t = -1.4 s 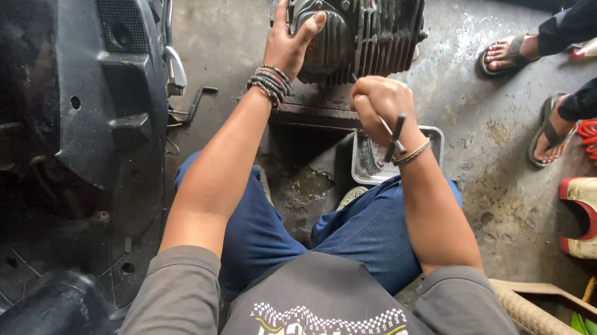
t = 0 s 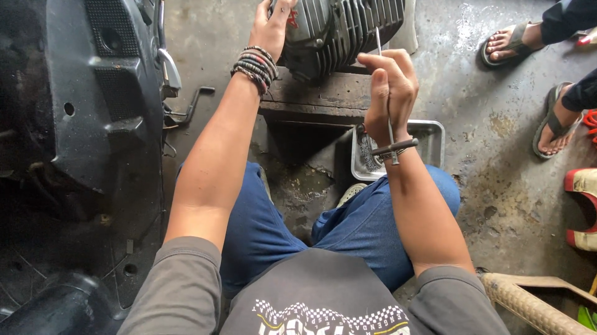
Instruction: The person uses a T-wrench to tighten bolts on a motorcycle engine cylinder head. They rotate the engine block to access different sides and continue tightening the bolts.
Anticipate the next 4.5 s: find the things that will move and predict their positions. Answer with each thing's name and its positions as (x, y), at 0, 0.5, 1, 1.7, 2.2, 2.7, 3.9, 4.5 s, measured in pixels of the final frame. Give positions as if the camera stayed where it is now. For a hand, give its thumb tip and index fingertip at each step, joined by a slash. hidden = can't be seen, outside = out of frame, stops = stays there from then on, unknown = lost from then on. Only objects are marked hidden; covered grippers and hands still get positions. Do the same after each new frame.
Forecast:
finned engine cylinder head: (338, 28) (331, 26) (324, 27) (323, 11) (323, 11) (323, 11) (327, 4) (325, 10)
metal T-wrench: (387, 107) (363, 107) (376, 87) (360, 77) (364, 87) (385, 108) (387, 65) (385, 64)
left hand: (287, 3)/outside (281, 1)/(281, 11) (289, 22)/(265, 40) (353, 55)/(353, 67) (339, 31)/(345, 35) outside (328, 42)/(323, 16) (325, 40)/(321, 13)
right hand: (374, 72)/(358, 62) (351, 80)/(341, 64) (367, 55)/(366, 37) (342, 83)/(344, 78) (366, 54)/(349, 50) (367, 67)/(360, 74) (374, 56)/(363, 38) (373, 54)/(362, 35)

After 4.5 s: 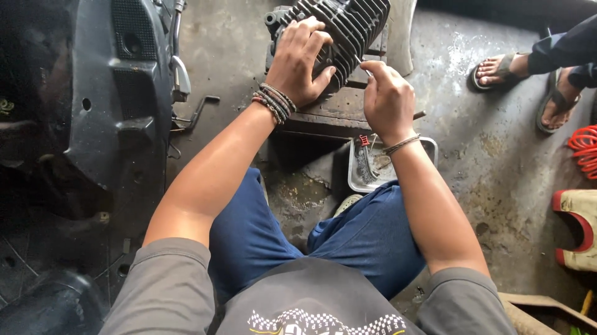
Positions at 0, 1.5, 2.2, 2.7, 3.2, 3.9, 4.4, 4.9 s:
finned engine cylinder head: (330, 39) (338, 34) (340, 32) (335, 40) (333, 45) (339, 26) stops
metal T-wrench: (385, 90) (387, 82) (395, 77) (375, 76) (386, 78) (378, 65) (374, 80) (379, 82)
left hand: (329, 66)/(327, 42) (319, 56)/(307, 21) (328, 56)/(301, 7) (324, 71)/(303, 10) (324, 70)/(300, 13) (331, 75)/(302, 5) (327, 74)/(302, 7) (325, 70)/(326, 20)
right hand: (374, 81)/(364, 63) (370, 78)/(361, 66) (378, 72)/(372, 72) (364, 61)/(361, 62) (371, 69)/(360, 59) (364, 60)/(362, 59) (364, 69)/(363, 73) (369, 75)/(365, 75)

